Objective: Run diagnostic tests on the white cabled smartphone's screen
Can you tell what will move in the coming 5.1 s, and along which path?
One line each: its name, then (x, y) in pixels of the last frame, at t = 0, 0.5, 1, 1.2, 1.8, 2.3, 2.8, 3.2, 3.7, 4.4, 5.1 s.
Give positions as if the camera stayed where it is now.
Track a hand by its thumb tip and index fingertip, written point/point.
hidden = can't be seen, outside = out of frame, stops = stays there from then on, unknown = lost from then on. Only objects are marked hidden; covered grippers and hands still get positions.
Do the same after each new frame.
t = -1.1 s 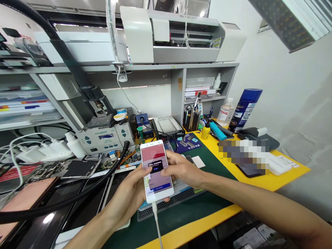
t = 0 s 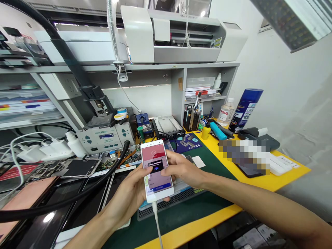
left hand: (153, 167)/(155, 151) (153, 167)/(155, 152) (153, 167)/(155, 152) (153, 167)/(155, 153) (155, 167)/(157, 154) (154, 167)/(157, 153) (154, 167)/(157, 153) (154, 166)/(157, 153) (154, 166)/(156, 153) (154, 166)/(156, 153) (150, 163)/(162, 156)
right hand: (160, 174)/(152, 159) (161, 175)/(152, 160) (161, 175)/(154, 161) (161, 175)/(154, 160) (161, 177)/(153, 161) (159, 176)/(153, 160) (159, 176)/(153, 160) (160, 176)/(152, 160) (160, 174)/(151, 158) (161, 169)/(153, 158) (161, 164)/(151, 156)

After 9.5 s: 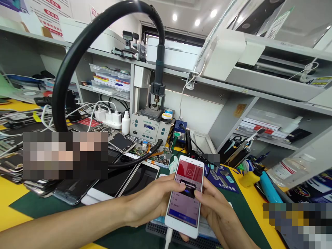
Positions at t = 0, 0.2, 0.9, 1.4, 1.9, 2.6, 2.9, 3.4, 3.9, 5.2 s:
left hand: (186, 186)/(202, 186) (186, 186)/(202, 184) (187, 188)/(202, 185) (188, 187)/(204, 185) (187, 184)/(204, 186) (183, 175)/(204, 190) stops

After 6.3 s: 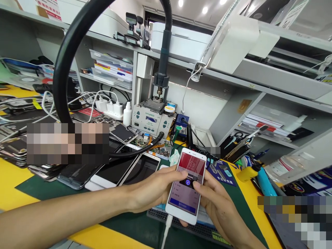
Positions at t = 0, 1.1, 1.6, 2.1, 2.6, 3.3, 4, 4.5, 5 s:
left hand: (189, 171)/(204, 178) (190, 174)/(202, 177) (189, 172)/(202, 176) (188, 173)/(200, 176) (189, 175)/(200, 176) (188, 175)/(200, 175) (188, 177)/(200, 175) (190, 181)/(200, 178) (191, 183)/(198, 182)

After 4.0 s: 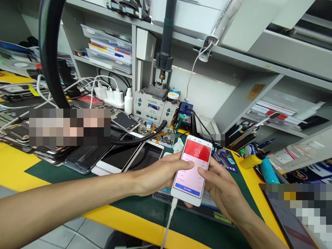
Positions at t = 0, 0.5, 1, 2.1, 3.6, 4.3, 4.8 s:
left hand: (195, 164)/(206, 162) (197, 168)/(206, 164) (198, 170)/(204, 169) (196, 168)/(207, 164) (191, 173)/(200, 154) (187, 174)/(201, 156) (184, 164)/(205, 155)
right hand: (200, 165)/(194, 146) (200, 165)/(195, 146) (199, 167)/(194, 148) (199, 168)/(194, 148) (205, 179)/(195, 153) (209, 183)/(195, 152) (209, 173)/(195, 151)

